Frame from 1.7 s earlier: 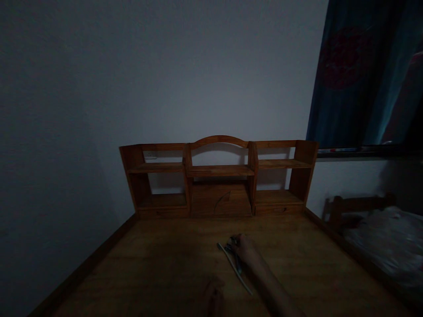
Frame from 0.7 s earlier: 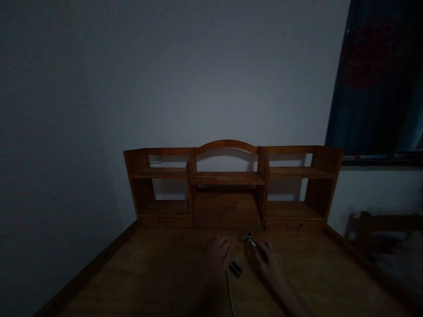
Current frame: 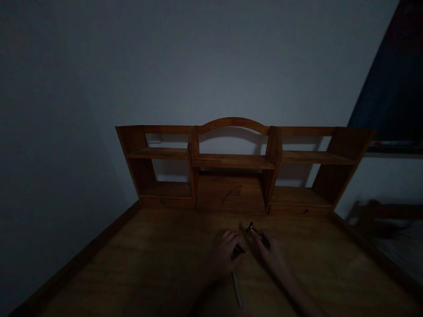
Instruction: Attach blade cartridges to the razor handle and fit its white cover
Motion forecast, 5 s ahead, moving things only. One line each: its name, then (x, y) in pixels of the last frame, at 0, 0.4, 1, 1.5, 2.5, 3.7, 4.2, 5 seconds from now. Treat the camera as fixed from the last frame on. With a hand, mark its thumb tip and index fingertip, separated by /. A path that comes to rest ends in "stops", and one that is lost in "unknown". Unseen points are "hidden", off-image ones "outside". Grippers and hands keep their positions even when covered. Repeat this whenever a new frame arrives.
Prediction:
silver and black razor handle: (260, 236) (259, 237) (257, 238) (254, 239) (262, 235) (252, 245) stops
small tray of blade cartridges: (239, 249) (239, 246) (236, 235) (241, 228) (239, 244) (245, 251) stops
dark razor blade cartridge: (250, 227) (249, 229) (246, 232) (244, 231) (251, 227) (239, 238) stops
left hand: (246, 257)/(247, 238) (239, 253)/(243, 233) (236, 242)/(236, 222) (236, 240)/(236, 223) (242, 253)/(241, 234) (236, 233)/(240, 237) (238, 234)/(241, 237) (239, 237)/(243, 239)
right hand: (256, 234)/(254, 235) (256, 235)/(252, 233) (255, 237)/(252, 239) (253, 239)/(251, 241) (258, 232)/(256, 238) (247, 243)/(244, 248) (248, 240)/(246, 249) (248, 242)/(248, 252)

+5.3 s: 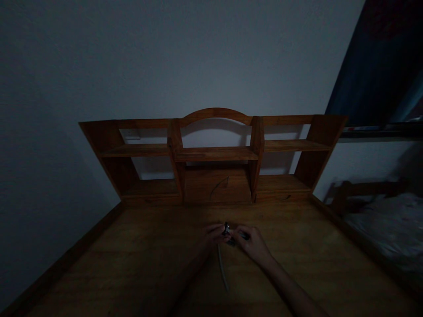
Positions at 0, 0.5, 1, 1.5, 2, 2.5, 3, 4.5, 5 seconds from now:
silver and black razor handle: (239, 233) (250, 221) (258, 217) (257, 216) (255, 219) (253, 219) (255, 219) (255, 217) (245, 215)
pale toothbrush: (221, 261) (221, 261) (221, 261) (221, 261) (221, 261) (221, 261) (221, 261) hidden (207, 212)
dark razor blade cartridge: (225, 229) (220, 221) (229, 226) (240, 232) (245, 238) (243, 236) (244, 237) (220, 241) (220, 241)
left hand: (224, 227)/(228, 228) (220, 224)/(218, 219) (224, 224)/(222, 219) (234, 225)/(234, 224) (238, 230)/(238, 230) (235, 227)/(240, 227) (239, 230)/(241, 229) unknown
right hand: (232, 232)/(233, 239) (246, 218)/(243, 226) (260, 213)/(253, 220) (258, 212)/(252, 219) (256, 213)/(251, 221) (255, 214)/(250, 222) (254, 214)/(249, 222) (253, 217)/(249, 212) (245, 220)/(242, 210)

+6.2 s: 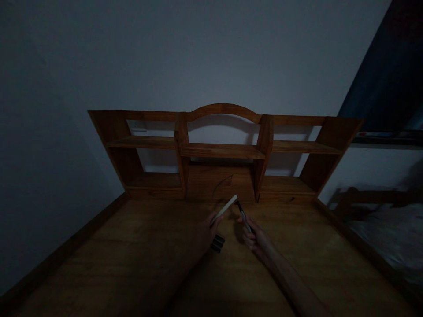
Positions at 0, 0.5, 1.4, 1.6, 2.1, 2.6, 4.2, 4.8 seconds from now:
right hand: (246, 218)/(240, 220) (248, 220)/(244, 224) (249, 220)/(243, 223) (249, 219)/(243, 223) (248, 217)/(241, 222) (245, 221)/(240, 224) (247, 222)/(243, 214) (250, 221)/(246, 213)

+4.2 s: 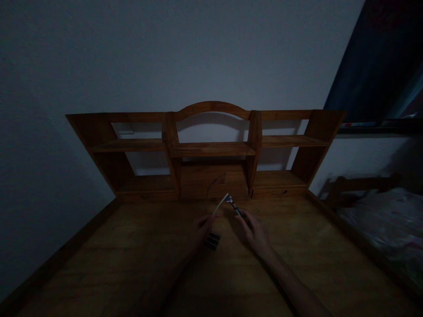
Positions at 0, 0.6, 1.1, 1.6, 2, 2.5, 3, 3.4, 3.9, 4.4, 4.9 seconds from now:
right hand: (240, 219)/(236, 211) (243, 217)/(239, 210) (243, 218)/(239, 210) (244, 217)/(239, 208) (244, 217)/(239, 208) (239, 217)/(233, 216) (241, 215)/(237, 223) (241, 214)/(233, 215) stops

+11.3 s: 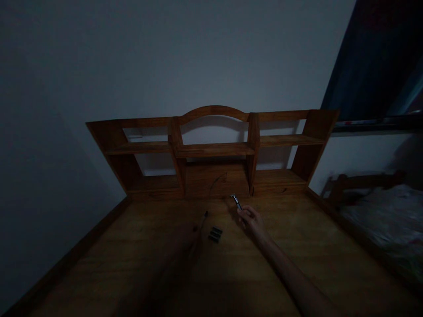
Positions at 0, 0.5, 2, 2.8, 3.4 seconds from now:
left hand: (203, 232)/(200, 238) (215, 228)/(216, 229) (218, 238)/(221, 231) (217, 237)/(219, 229) (216, 228)/(218, 227)

